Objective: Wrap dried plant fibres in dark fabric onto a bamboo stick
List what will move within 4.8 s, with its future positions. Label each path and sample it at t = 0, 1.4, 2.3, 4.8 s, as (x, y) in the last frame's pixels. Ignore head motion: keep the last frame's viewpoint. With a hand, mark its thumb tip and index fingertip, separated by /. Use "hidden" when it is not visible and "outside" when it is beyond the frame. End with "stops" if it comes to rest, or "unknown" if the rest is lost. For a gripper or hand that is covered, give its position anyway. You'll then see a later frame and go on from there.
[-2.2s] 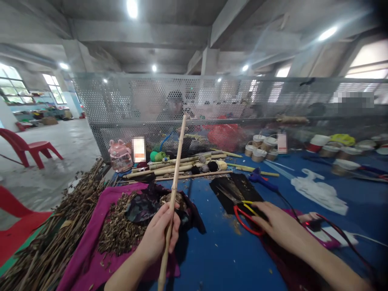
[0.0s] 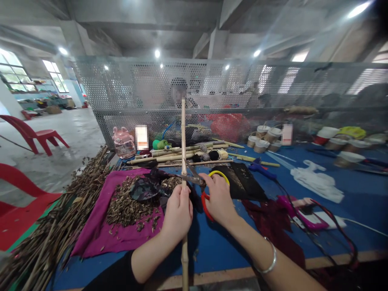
long bamboo stick: (184, 184) (182, 181) (184, 187) (206, 207)
scissors with red and yellow handles: (205, 185) (213, 191) (219, 168) (247, 232)
left hand: (187, 186)/(191, 194) (187, 184)/(190, 194) (185, 187)/(188, 196) (172, 149)/(172, 147)
right hand: (209, 194)/(201, 177) (218, 199)/(209, 177) (224, 179)/(220, 165) (238, 250)/(228, 236)

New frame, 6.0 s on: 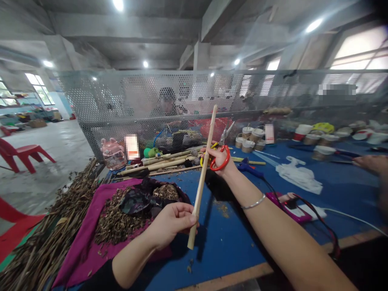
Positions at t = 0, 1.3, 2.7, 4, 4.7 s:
long bamboo stick: (204, 171) (218, 185) stops
scissors with red and yellow handles: (219, 150) (226, 179) (239, 183) (249, 184) (249, 184)
dark patterned fabric: (152, 202) (152, 202) (152, 202) (186, 208) (179, 213)
clump of dried plant fibres: (166, 192) (166, 192) (166, 192) (183, 197) (182, 199)
left hand: (200, 220)/(198, 216) (155, 228)/(160, 227) unknown
right hand: (206, 147)/(211, 144) (226, 179)/(230, 174) (240, 182)/(242, 177) (219, 189)/(221, 193) (198, 208)/(192, 207)

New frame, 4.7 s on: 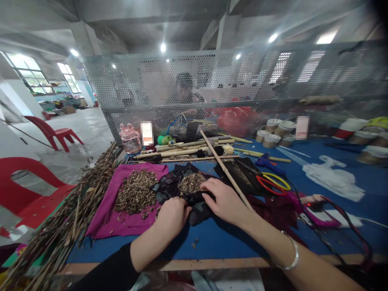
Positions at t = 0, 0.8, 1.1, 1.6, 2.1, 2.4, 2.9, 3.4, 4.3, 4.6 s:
dark patterned fabric: (189, 194) (193, 196) (193, 198) (191, 195) (188, 195) (190, 195) (192, 195) (195, 198) (196, 189) (199, 188)
left hand: (188, 207)/(186, 212) (181, 206)/(183, 210) (173, 194)/(176, 195) (180, 162)/(178, 162) (183, 166)/(182, 166) (186, 162)/(187, 162) (192, 168)/(195, 165) (202, 183)/(199, 166) (197, 201)/(202, 175) (188, 185)/(194, 183)
right hand: (207, 194)/(201, 193) (215, 202)/(209, 198) (218, 207)/(207, 205) (219, 206)/(211, 208) (193, 188)/(192, 173) (192, 187)/(191, 174) (189, 183)/(191, 176) (214, 206)/(207, 198) (200, 177)/(198, 182) (208, 183)/(210, 190)

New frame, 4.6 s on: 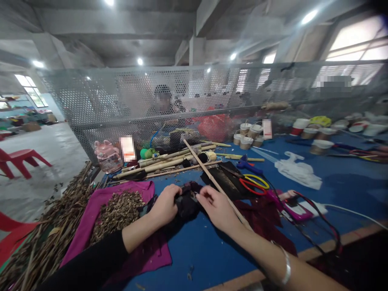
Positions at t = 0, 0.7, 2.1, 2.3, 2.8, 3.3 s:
left hand: (176, 203)/(182, 200) (180, 202)/(182, 202) (178, 191)/(181, 192) (186, 198)/(189, 194) (171, 183)/(177, 191) (183, 201)/(184, 205)
right hand: (196, 198)/(198, 205) (192, 184)/(187, 182) (197, 190)/(193, 181) (193, 192)/(189, 186) (192, 181)/(187, 183) (190, 182)/(186, 187)

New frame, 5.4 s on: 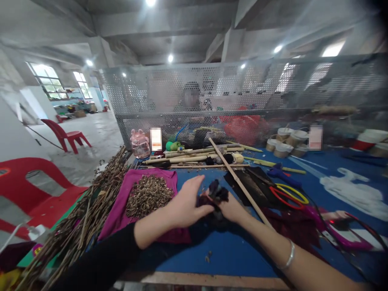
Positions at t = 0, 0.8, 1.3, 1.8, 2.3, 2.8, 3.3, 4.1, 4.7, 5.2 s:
dark patterned fabric: (215, 202) (217, 213) (213, 202) (223, 208) (214, 219) (210, 209) (208, 211) (210, 210) (200, 203) (203, 207)
clump of dried plant fibres: hidden hidden hidden hidden hidden hidden (210, 192) (211, 197) (202, 199) (203, 199)
left hand: (209, 204)/(206, 180) (220, 238)/(211, 185) (216, 216)/(205, 174) unknown
right hand: (209, 197)/(204, 198) (211, 212)/(206, 200) (210, 193)/(209, 198) (216, 200)/(219, 210) (216, 190)/(216, 191) (228, 202)/(216, 194) (199, 206)/(192, 208) (206, 177)/(203, 179) (202, 188)/(206, 187) (226, 192)/(223, 183)

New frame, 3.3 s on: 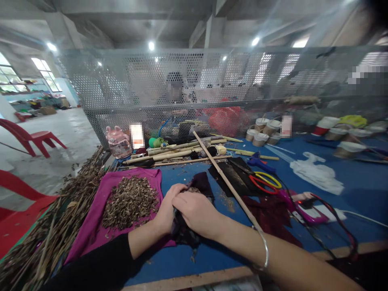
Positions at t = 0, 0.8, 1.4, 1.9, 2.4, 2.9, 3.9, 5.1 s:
dark patterned fabric: (190, 212) (193, 210) (183, 203) (186, 207) (184, 211) (183, 211) (190, 204) (193, 208)
clump of dried plant fibres: (193, 192) (193, 197) (185, 199) (186, 198) (182, 201) (181, 203) (186, 208) (188, 209)
left hand: (185, 202)/(188, 186) (191, 222)/(178, 176) (159, 190)/(158, 187) (165, 202)/(158, 190) (167, 195)/(164, 193) (164, 206)/(159, 183) (182, 186)/(184, 181) (185, 189)/(187, 187)
right hand: (181, 209)/(173, 211) (188, 175)/(186, 178) (185, 187)/(190, 184) (209, 188)/(206, 178) (188, 190)/(186, 181) (188, 191)/(186, 183) (192, 208)/(196, 201) (213, 222)/(198, 220)

